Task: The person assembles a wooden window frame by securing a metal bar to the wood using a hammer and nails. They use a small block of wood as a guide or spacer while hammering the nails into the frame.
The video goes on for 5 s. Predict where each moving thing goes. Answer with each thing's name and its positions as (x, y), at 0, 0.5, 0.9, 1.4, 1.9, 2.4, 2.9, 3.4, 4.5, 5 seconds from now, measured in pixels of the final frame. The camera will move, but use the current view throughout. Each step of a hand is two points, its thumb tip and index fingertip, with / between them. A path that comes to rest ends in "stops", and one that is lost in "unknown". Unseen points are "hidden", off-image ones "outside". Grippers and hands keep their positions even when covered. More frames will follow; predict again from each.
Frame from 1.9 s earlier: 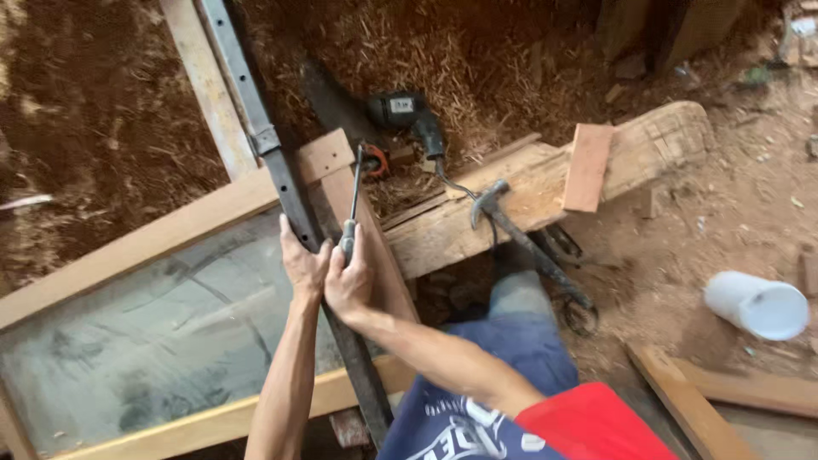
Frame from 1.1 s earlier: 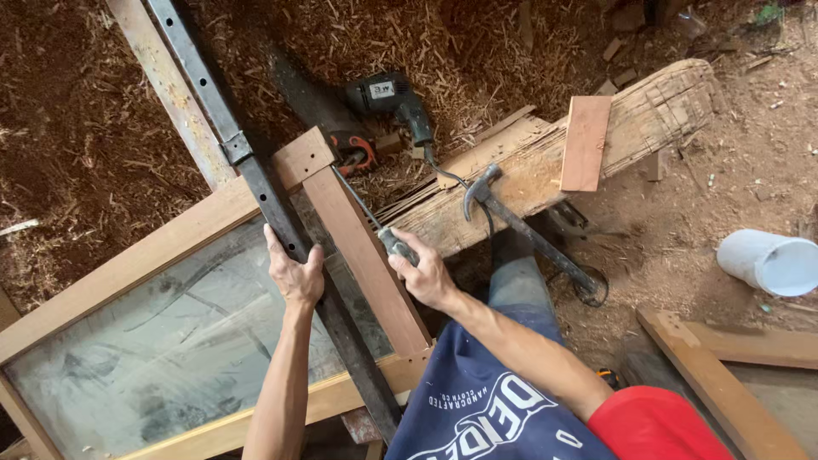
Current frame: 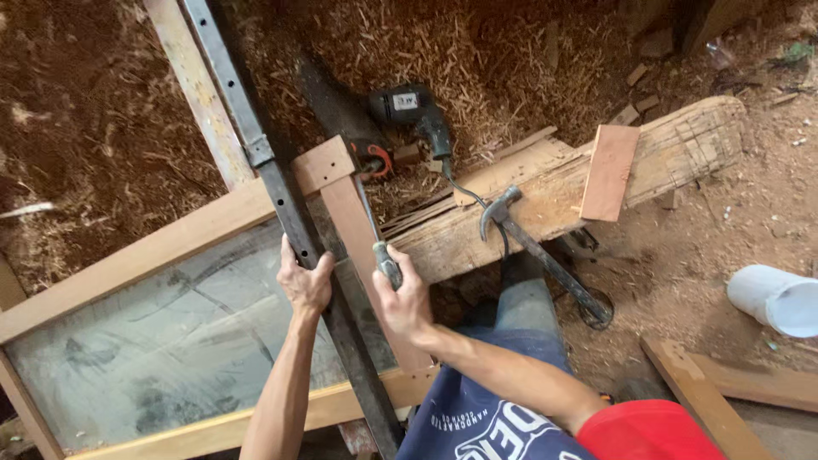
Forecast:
long screwdriver with gray-green handle: (377, 235) (380, 225) (361, 222) (392, 214) (390, 229) (375, 210) (392, 206) (403, 195) (386, 205) (382, 91)
left hand: (325, 253)/(292, 228) (327, 249)/(288, 223) (318, 246)/(282, 219) (323, 243)/(287, 216) (319, 242)/(286, 216) (325, 242)/(288, 215) (323, 236)/(288, 208) stops
right hand: (378, 272)/(385, 248) (381, 256)/(388, 235) (364, 256)/(374, 240) (399, 244)/(407, 224) (406, 257)/(407, 240) (382, 242)/(393, 229) (399, 232)/(403, 219) (418, 218)/(426, 203) (405, 234)/(409, 217) (380, 158)/(387, 143)

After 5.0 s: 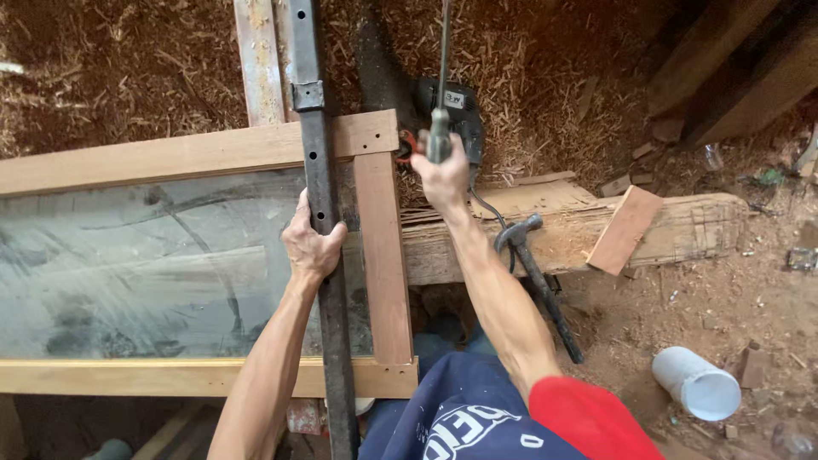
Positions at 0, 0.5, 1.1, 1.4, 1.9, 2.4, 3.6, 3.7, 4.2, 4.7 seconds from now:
long screwdriver with gray-green handle: (441, 97) (414, 83) (412, 88) (484, 112) (418, 227) (412, 218) hidden hidden hidden hidden
claw hammer: (538, 280) (538, 280) (538, 280) (538, 280) (538, 280) (538, 280) (538, 280) (538, 280) (527, 246) (503, 184)
left hand: (339, 221)/(312, 183) (341, 224)/(309, 185) (341, 225)/(309, 187) (340, 224)/(309, 186) (336, 225)/(309, 187) (337, 230)/(309, 192) (354, 237)/(322, 203) (357, 234)/(322, 206) (390, 216)/(360, 194) (394, 214)/(341, 189)
right hand: (419, 161)/(430, 148) (417, 145)/(427, 139) (418, 135)/(424, 124) (442, 155)/(449, 157) (431, 263)/(431, 241) (420, 249)/(423, 229) (435, 215)/(444, 200) (467, 229)/(476, 212) (537, 265)/(540, 241) (522, 156)/(516, 145)

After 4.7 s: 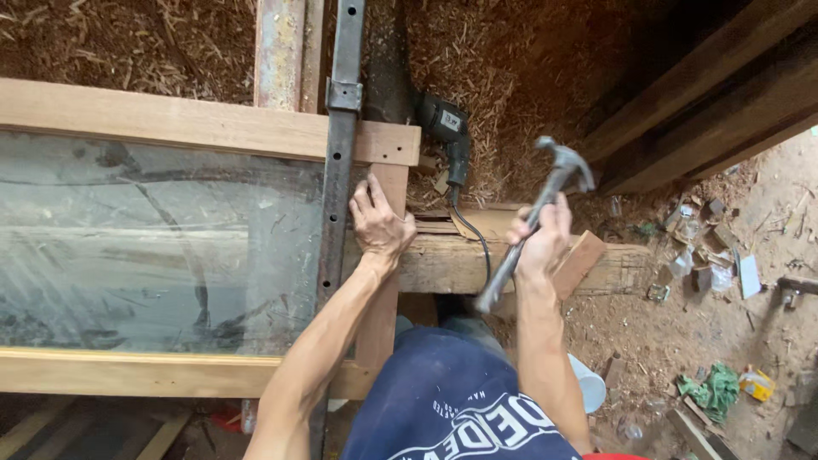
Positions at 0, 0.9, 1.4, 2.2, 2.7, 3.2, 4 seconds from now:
claw hammer: (530, 221) (462, 197) (459, 200) (446, 279) (451, 281) (454, 282) (495, 273)
left hand: (404, 211)/(366, 174) (400, 213)/(363, 172) (398, 213)/(361, 170) (395, 211)/(356, 170) (390, 246)/(363, 207) (386, 255)/(365, 219) (393, 268)/(373, 232)
right hand: (548, 202)/(539, 189) (480, 178)/(482, 164) (477, 183)/(480, 167) (445, 267)/(446, 247) (449, 280)/(455, 264) (449, 279)/(457, 269) (466, 263)/(467, 255)

